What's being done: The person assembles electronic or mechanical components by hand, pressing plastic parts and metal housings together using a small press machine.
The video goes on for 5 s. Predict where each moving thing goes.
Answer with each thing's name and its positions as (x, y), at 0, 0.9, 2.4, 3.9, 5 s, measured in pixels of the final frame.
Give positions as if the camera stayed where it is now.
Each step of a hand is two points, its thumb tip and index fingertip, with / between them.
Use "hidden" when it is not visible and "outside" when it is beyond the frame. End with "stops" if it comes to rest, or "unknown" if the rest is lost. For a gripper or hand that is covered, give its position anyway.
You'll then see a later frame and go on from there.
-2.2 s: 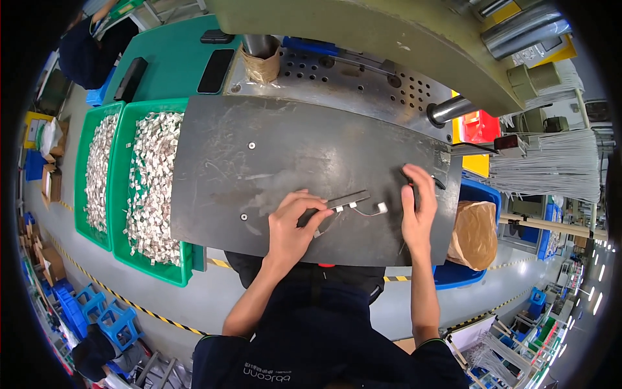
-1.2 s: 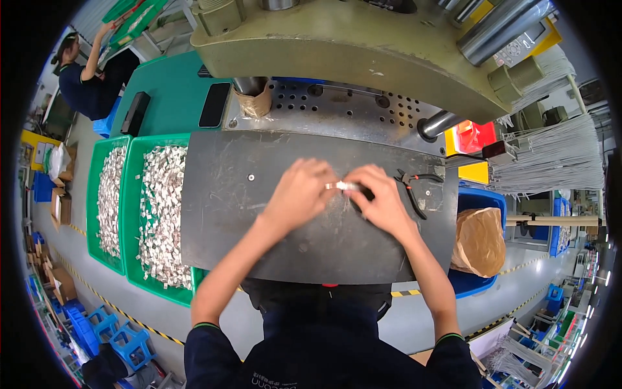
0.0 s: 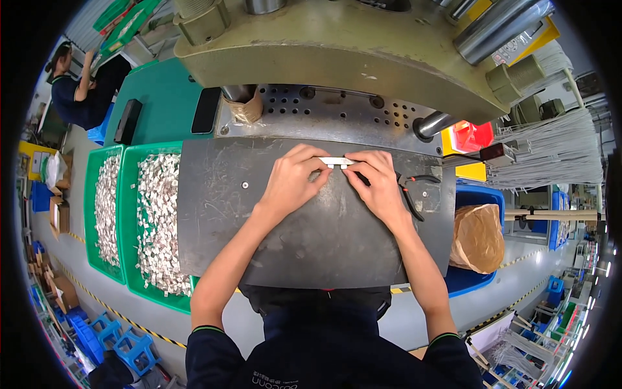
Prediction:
left hand: (325, 170)/(323, 166) (311, 175)/(308, 169) (323, 173)/(324, 166) (330, 174)/(332, 155) (308, 235)/(318, 207)
right hand: (347, 174)/(350, 169) (363, 176)/(368, 170) (347, 175)/(349, 169) (363, 87)/(371, 69) (329, 240)/(334, 205)

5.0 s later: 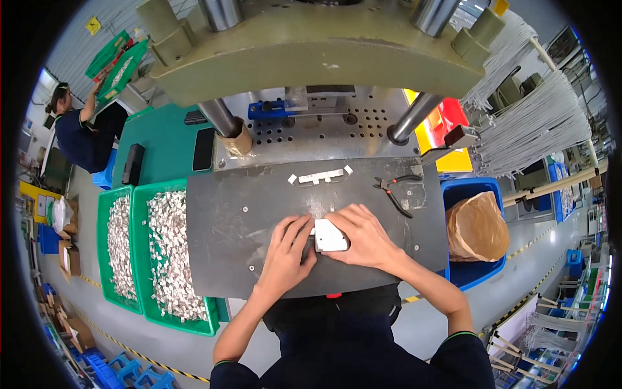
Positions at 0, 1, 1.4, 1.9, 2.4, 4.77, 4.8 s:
narrow metal insert bar: (321, 176) (321, 176) (321, 176) (321, 176) (321, 176) (319, 206) (319, 206)
narrow metal insert bar: hidden (326, 209) (326, 209) (322, 205) (327, 248) (322, 248) (322, 248)
square metal mold top: (331, 234) (383, 157) (391, 173) stops
grooved metal mold base: (319, 243) (325, 216) (322, 211) stops
short wire with white connectors: hidden (346, 209) (346, 209) (335, 210) (339, 252) (345, 250) (345, 250)
short wire with white connectors: hidden hidden hidden (311, 214) (314, 254) (302, 260) (302, 260)
left hand: (308, 249)/(312, 221) (315, 235)/(306, 208) (313, 229)/(304, 202) (301, 214)/(305, 202) (308, 254)/(308, 245) (307, 214)/(313, 198) (307, 214)/(313, 197)
right hand: (328, 250)/(326, 218) (371, 173)/(385, 150) (383, 185)/(394, 160) (345, 209)/(342, 197) (348, 249)/(344, 241) (332, 224)/(319, 216) (331, 224)/(319, 216)

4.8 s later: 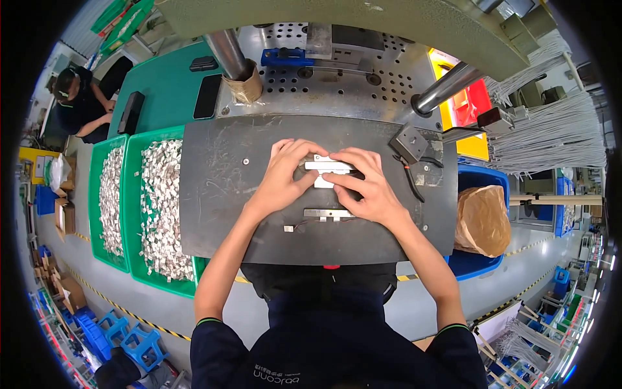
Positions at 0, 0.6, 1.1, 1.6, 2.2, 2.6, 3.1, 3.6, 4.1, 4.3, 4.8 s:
square metal mold top: (409, 143) (409, 143) (409, 143) (409, 143) (409, 147) (404, 188) (377, 206) (368, 220) (328, 263) (321, 261) (339, 252)
black and orange cutting pliers: (415, 171) (415, 171) (415, 171) (415, 171) (445, 202) (430, 217) (408, 236) (402, 237) (408, 213) (410, 203) (416, 178)
left hand: (314, 173)/(323, 156) (313, 173)/(324, 154) (321, 176)/(324, 162) (321, 166)/(319, 154) (393, 159)/(405, 130) (405, 208)/(395, 176) (379, 228)/(364, 187) (377, 242)/(363, 205) (339, 273)/(327, 241) (323, 274)/(330, 244) (331, 270)/(342, 236)
right hand: (339, 188)/(327, 178) (347, 178)/(336, 167) (341, 172)/(336, 162) (352, 172)/(359, 142) (431, 208)/(441, 196) (417, 228)/(406, 244) (390, 246)/(390, 255) (386, 251)/(390, 256) (504, 231)/(497, 237) (489, 223)/(484, 222) (369, 244)/(372, 225)

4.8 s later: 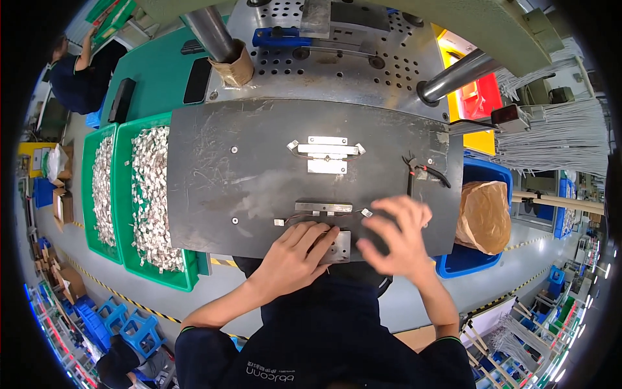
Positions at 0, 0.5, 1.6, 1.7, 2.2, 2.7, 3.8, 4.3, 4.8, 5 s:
square metal mold top: (333, 247) (334, 222) (338, 141) (357, 97) hidden hidden hidden hidden hidden hidden
grooved metal mold base: (328, 156) (328, 156) (338, 154) (357, 111) hidden hidden hidden hidden hidden hidden
left hand: (325, 264)/(337, 230) (327, 236)/(337, 191) (324, 164)/(338, 125) (335, 124)/(350, 80) (349, 27)/(344, 3) (313, 141)/(320, 134) (295, 214)/(301, 206) (250, 259)/(248, 255) (280, 252)/(275, 248) (286, 229)/(282, 219)
right hand: (366, 240)/(370, 220) (349, 237)/(340, 213) (343, 167)/(352, 129) (353, 130)/(366, 91) (364, 34)/(370, 20) (364, 32)/(373, 21) (368, 115)/(371, 107) (389, 261)/(386, 269) (364, 273)/(370, 280) (327, 287)/(331, 284)

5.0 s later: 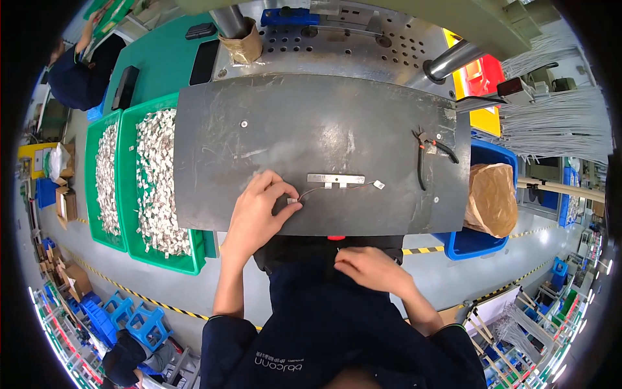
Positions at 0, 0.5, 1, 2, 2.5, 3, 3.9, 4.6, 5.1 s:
short wire with white connectors: (363, 185) (363, 185) (363, 185) (363, 185) (363, 185) (363, 185) (363, 185) (367, 164) (369, 173)
short wire with white connectors: (308, 192) (328, 244) (328, 246) (328, 239) (330, 237) (316, 239) (325, 224) (329, 195) (329, 190)
left hand: (295, 206)/(291, 196) (312, 242)/(314, 229) (323, 240)/(324, 233) (323, 230)/(324, 213) (325, 231)/(329, 218) (316, 220)/(318, 212) (317, 188)/(319, 179) (330, 193)/(320, 185) (328, 191)/(319, 184)
right hand: (337, 266)/(341, 263) (340, 249)/(340, 243) (332, 251)/(331, 248) (329, 242)/(328, 239) (331, 245)/(334, 242) (316, 253)/(320, 250) (341, 213)/(342, 206) (349, 187)/(360, 186) (382, 174)/(386, 164)

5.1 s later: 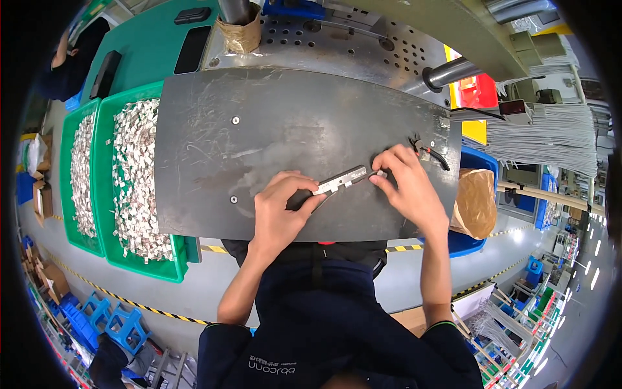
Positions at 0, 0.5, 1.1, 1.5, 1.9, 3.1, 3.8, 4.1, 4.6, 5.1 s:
narrow metal insert bar: (339, 181) (337, 176) (336, 172) (334, 173) (336, 178) (341, 113) (338, 111) (340, 113) (345, 112) (339, 108)
short wire with white connectors: (365, 178) (361, 196) (363, 167) (361, 173) (355, 183) (355, 119) (357, 120) (362, 120) (356, 121) hidden
short wire with white connectors: (328, 195) (323, 200) (321, 194) (319, 196) (319, 191) (329, 120) (321, 118) (321, 121) (328, 120) hidden
left hand: (321, 195)/(312, 187) (318, 189)/(308, 180) (318, 183)/(312, 181) (316, 185)/(312, 181) (319, 187)/(311, 177) (327, 127)/(328, 117) (309, 127)/(306, 117) (306, 126)/(300, 118) (320, 125)/(320, 117) (322, 107)/(322, 102)
right hand: (375, 179)/(380, 169) (373, 216)/(372, 209) (352, 173)/(351, 169) (348, 179)/(350, 167) (351, 191)/(356, 181) (350, 126)/(354, 120) (359, 128)/(363, 123) (367, 128)/(371, 122) (358, 128)/(365, 123) (352, 121)/(352, 108)

